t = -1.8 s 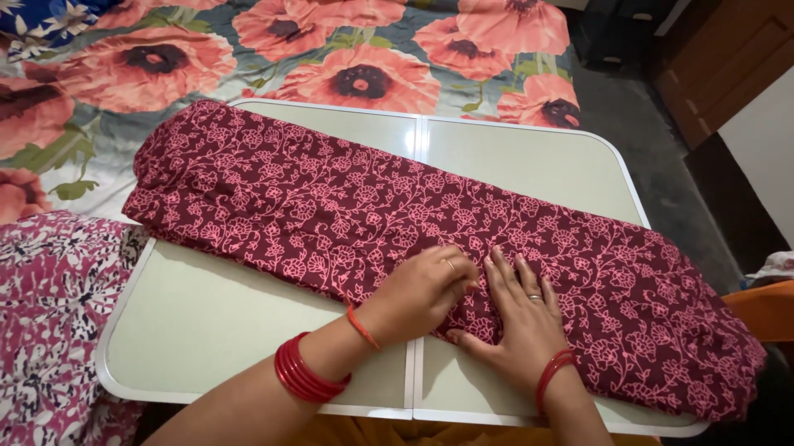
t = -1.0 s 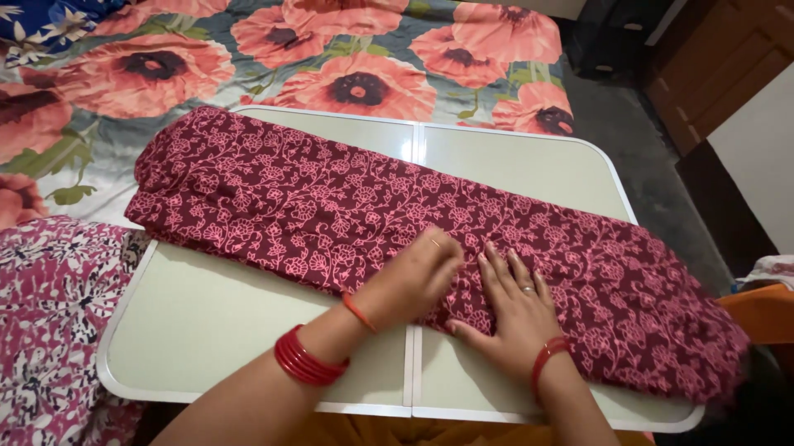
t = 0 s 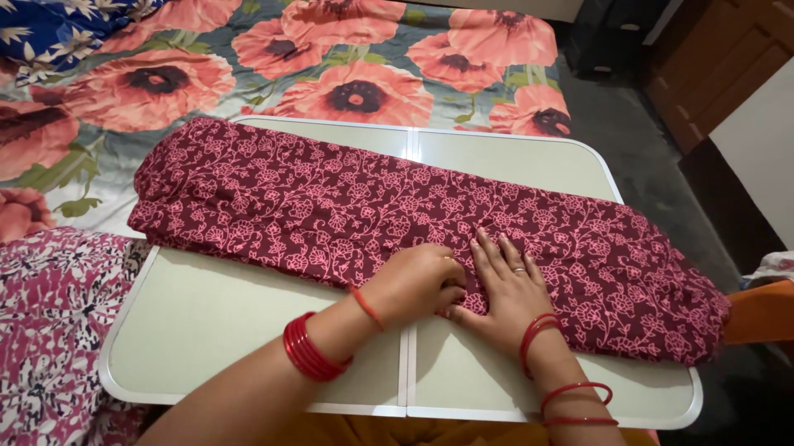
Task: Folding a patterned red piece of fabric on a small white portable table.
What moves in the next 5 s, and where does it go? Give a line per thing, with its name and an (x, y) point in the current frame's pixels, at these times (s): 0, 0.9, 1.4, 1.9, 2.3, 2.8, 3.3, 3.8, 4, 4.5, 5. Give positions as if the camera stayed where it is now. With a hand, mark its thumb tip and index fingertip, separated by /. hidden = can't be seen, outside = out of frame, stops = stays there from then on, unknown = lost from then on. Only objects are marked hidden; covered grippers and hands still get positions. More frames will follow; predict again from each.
left hand: (460, 291)/(459, 285) (456, 271)/(453, 265) (464, 289)/(463, 286) (464, 286)/(462, 280) (450, 254)/(448, 246) (461, 293)/(461, 286) (465, 298)/(462, 293) (458, 282)/(455, 275) (460, 300)/(463, 291) (452, 300)/(462, 294) (452, 302)/(464, 295)

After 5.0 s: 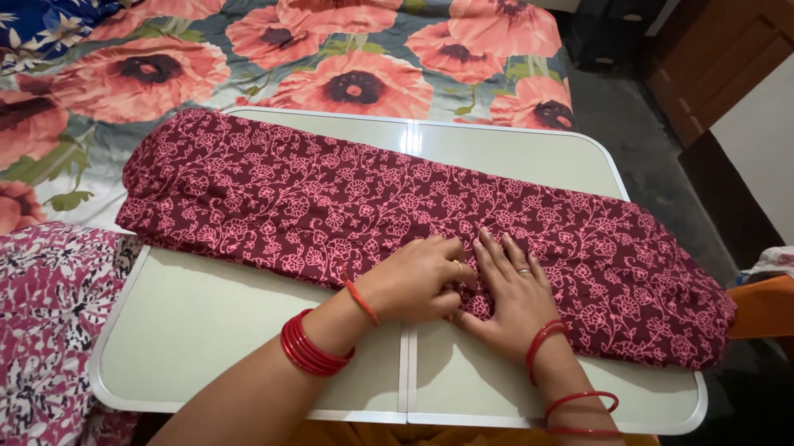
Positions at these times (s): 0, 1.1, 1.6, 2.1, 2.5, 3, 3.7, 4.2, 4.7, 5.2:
left hand: (457, 298)/(468, 291) (389, 255)/(369, 202) (285, 212)/(256, 171) (237, 185)/(200, 150) (233, 177)/(183, 162) (213, 175)/(189, 193) (449, 223)/(432, 164) (433, 221)/(425, 174) (356, 184)/(337, 145) (302, 157)/(281, 123)
right hand: (455, 312)/(477, 237) (480, 280)/(519, 231) (577, 287)/(620, 248) (608, 281)/(657, 251) (609, 281)/(660, 252) (605, 288)/(656, 258) (474, 221)/(503, 173) (493, 233)/(531, 201) (576, 249)/(619, 221) (587, 250)/(629, 219)

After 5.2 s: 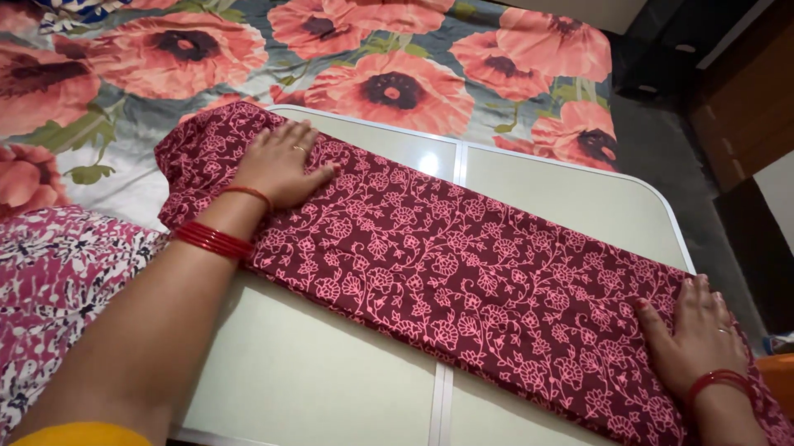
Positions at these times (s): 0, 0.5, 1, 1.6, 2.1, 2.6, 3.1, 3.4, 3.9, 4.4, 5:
dark red floral fabric: (454, 270) (453, 267) (455, 272) (461, 269) (456, 258) (451, 261) (451, 249) (454, 238) (450, 194) outside outside
left hand: (336, 167)/(316, 125) (338, 163)/(321, 125) (544, 340)/(528, 263) (332, 202)/(313, 158) (279, 144)/(237, 112) (342, 179)/(337, 146) (419, 392)/(401, 320) (459, 402)/(432, 324) (490, 218)/(493, 195) outside outside
right hand: (643, 307)/(695, 277) (638, 300)/(687, 271) (645, 300)/(693, 271) (649, 304)/(696, 274) (665, 293)/(717, 285) (661, 296)/(707, 266) (489, 345)/(490, 290) (512, 316)/(517, 286) (532, 320)/(545, 283) (496, 367)/(523, 317) (581, 171)/(564, 137)

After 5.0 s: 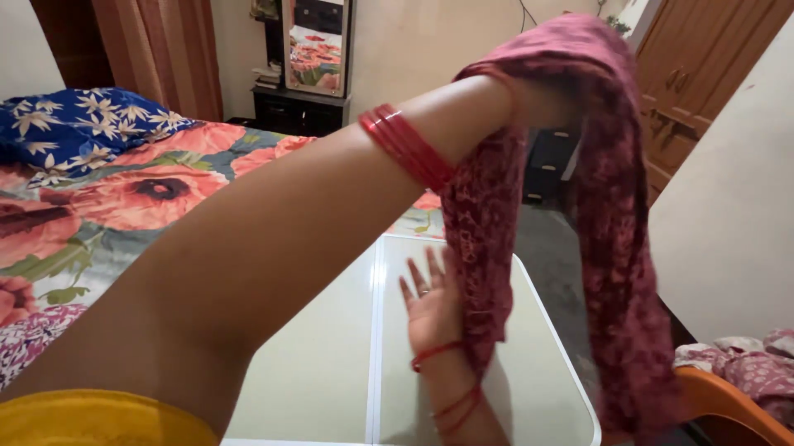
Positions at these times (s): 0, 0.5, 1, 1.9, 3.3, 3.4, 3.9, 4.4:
dark red floral fabric: (571, 186) (455, 249) (443, 323) (356, 377) (364, 371) (362, 367) stops
left hand: (580, 113)/(583, 109) (405, 157)/(412, 167) (379, 223)/(387, 220) (294, 359)/(305, 345) (265, 393)/(283, 369) (256, 400)/(276, 374) (282, 312)/(273, 277) (354, 326)/(352, 291)
right hand: (446, 267)/(438, 249) (564, 378)/(533, 345) (576, 434)/(536, 408) outside/(485, 434) outside/(507, 428) outside/(502, 429) (501, 419)/(549, 385) (392, 367)/(422, 328)

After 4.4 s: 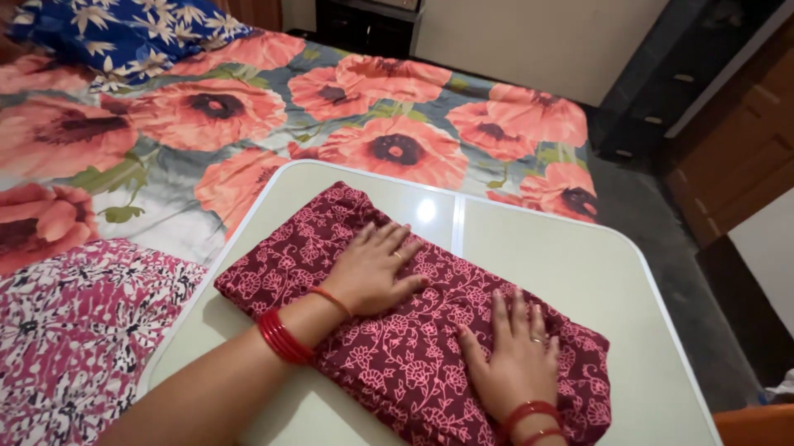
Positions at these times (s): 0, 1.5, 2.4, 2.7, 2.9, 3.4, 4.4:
dark red floral fabric: (419, 320) (460, 327) (451, 330) (453, 324) (449, 324) (454, 327) (450, 316)
left hand: (425, 277)/(422, 237) (383, 216)/(373, 215) (376, 214)/(367, 198) (375, 211)/(360, 201) (374, 205)/(355, 193) (464, 317)/(453, 267) (398, 253)/(381, 212)
right hand: (464, 328)/(499, 290) (506, 298)/(533, 262) (562, 321)/(598, 300) (570, 330)/(607, 306) (572, 330)/(609, 306) (552, 325)/(605, 288) (577, 349)/(610, 321)

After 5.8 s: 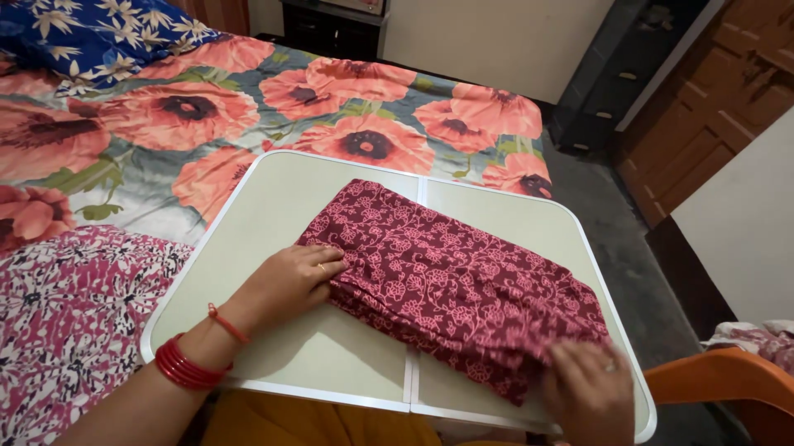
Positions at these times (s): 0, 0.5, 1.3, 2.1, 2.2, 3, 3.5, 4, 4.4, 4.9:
dark red floral fabric: (449, 282) (441, 291) (442, 294) (439, 314) (438, 314) (423, 303) (444, 291) (403, 281) (395, 286) (392, 281)
left hand: (325, 286)/(342, 263) (351, 320)/(377, 293) (461, 273)/(453, 234) (383, 231)/(377, 202) (380, 230)/(374, 200) (413, 237)/(390, 196) (408, 253)/(403, 212) (418, 283)/(403, 241) (399, 283)/(381, 239) (350, 264)/(329, 227)
right hand: (550, 368)/(554, 341) (461, 343)/(486, 289) (480, 278)/(505, 251) (532, 317)/(562, 292) (531, 317)/(560, 292) (537, 313)/(561, 291) (491, 374)/(531, 346) (444, 407)/(458, 363) (413, 315)/(434, 275) (417, 321)/(441, 284)

